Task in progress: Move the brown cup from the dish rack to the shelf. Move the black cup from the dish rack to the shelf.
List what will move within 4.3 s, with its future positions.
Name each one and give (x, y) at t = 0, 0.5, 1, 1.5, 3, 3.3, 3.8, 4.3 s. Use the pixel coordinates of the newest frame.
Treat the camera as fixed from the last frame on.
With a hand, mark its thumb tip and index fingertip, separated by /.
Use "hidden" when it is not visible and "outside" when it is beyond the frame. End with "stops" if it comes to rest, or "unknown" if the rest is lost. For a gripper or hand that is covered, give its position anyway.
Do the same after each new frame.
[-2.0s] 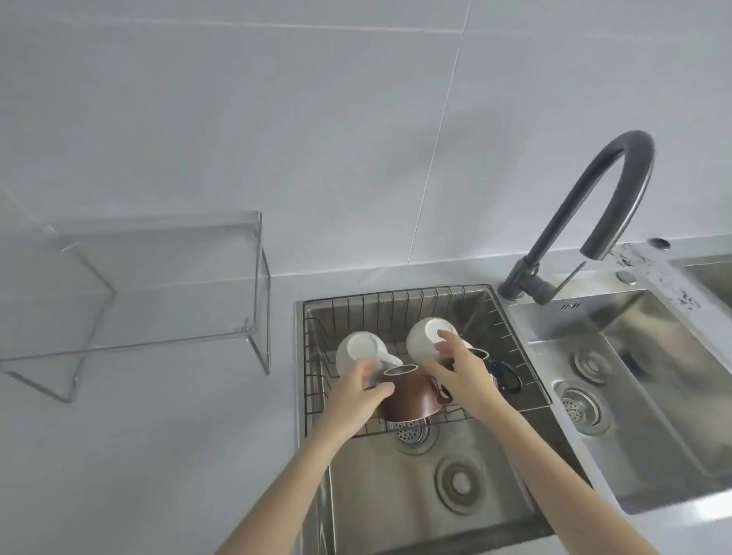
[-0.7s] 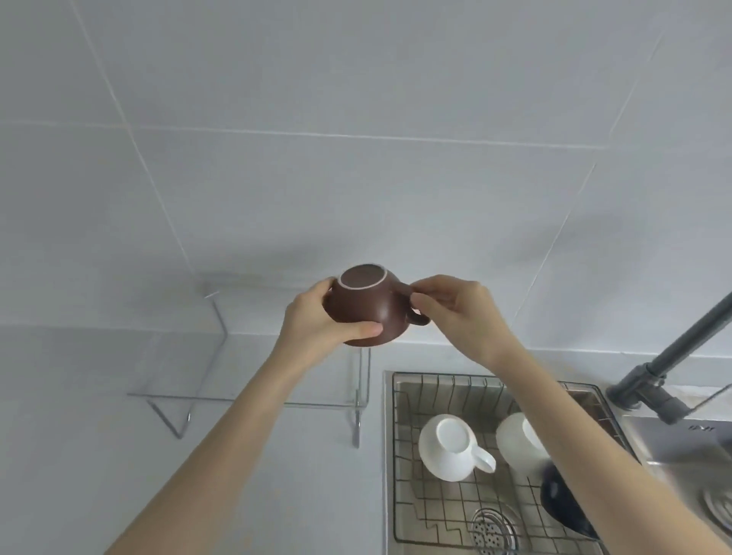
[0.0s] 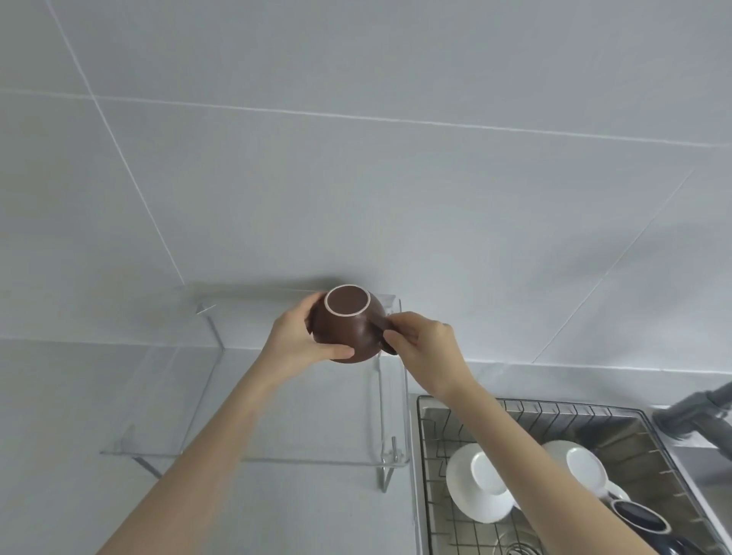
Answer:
black cup: (648, 529) (648, 529) (648, 529) (648, 549) (232, 324) (218, 316) stops
left hand: (358, 358)/(345, 295) (359, 352)/(335, 287) (625, 534)/(590, 471) outside/(634, 534) (243, 358)/(230, 296) (219, 348)/(217, 298) (212, 350)/(207, 298) (371, 394)/(367, 339)
right hand: (394, 334)/(384, 333) (418, 330)/(408, 309) (657, 450)/(638, 430) outside/(691, 549) (269, 342)/(262, 357) (242, 333)/(236, 334) (230, 341)/(228, 329) (434, 340)/(416, 328)

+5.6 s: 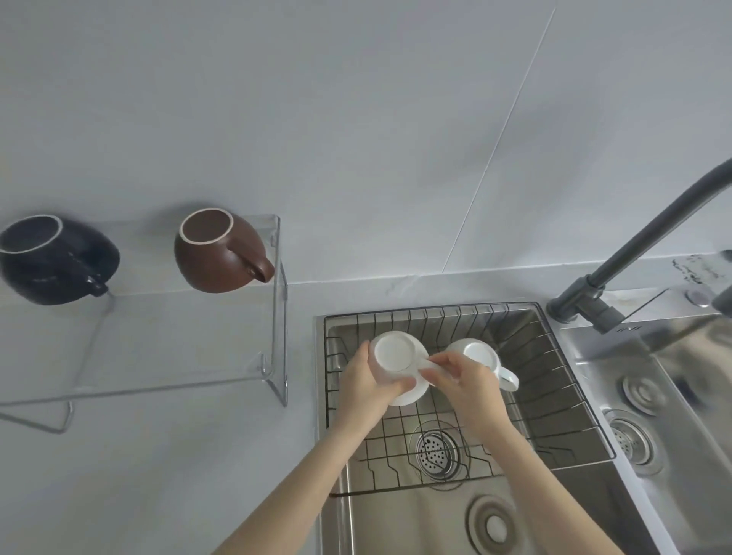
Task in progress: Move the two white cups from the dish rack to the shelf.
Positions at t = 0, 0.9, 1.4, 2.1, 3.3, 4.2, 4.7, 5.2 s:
white cup: (398, 366) outside outside outside stops
white cup: (476, 360) (476, 360) (476, 360) (476, 360) (472, 357) (177, 323) (180, 332) (181, 338)
left hand: (416, 384)/(392, 347) (1, 356)/outside outside (349, 371)/(339, 323) (481, 384)/(451, 330) (168, 369)/(144, 291) (169, 356)/(148, 294) (97, 327)/(163, 351)
right hand: (423, 369)/(424, 364) (20, 332)/(38, 327) (13, 340)/(19, 336) (404, 330)/(392, 313) (502, 361)/(499, 356) (211, 322)/(217, 322) (224, 322)/(233, 297) (275, 331)/(264, 306)

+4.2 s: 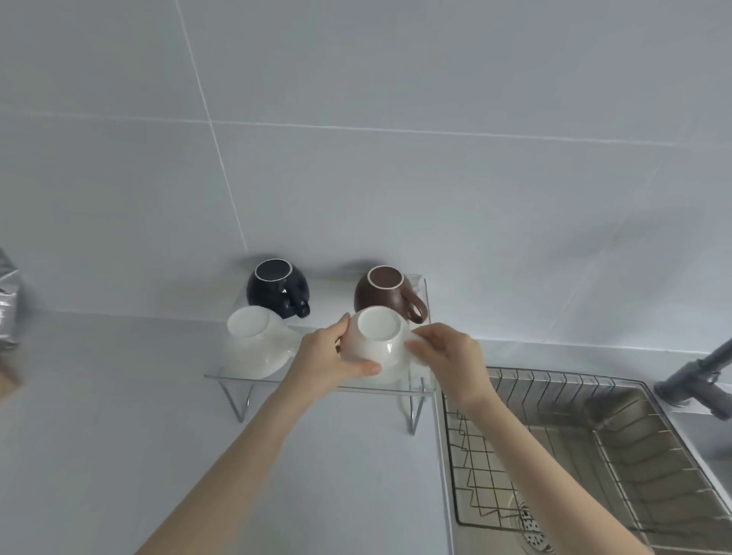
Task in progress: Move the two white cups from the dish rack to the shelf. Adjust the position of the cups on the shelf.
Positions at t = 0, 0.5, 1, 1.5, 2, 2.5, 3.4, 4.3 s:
left hand: (383, 368)/(359, 315) (375, 361)/(349, 318) (343, 332)/(358, 361) (330, 298)/(343, 306) (348, 268)/(362, 280) (344, 282)/(356, 293) (240, 248)/(274, 262) (231, 260)/(253, 272)
right hand: (409, 341)/(409, 343) (416, 342)/(416, 327) (453, 354)/(430, 339) (458, 328)/(443, 313) (437, 299)/(419, 295) (432, 274)/(417, 279) (303, 288)/(307, 290) (303, 273)/(313, 273)

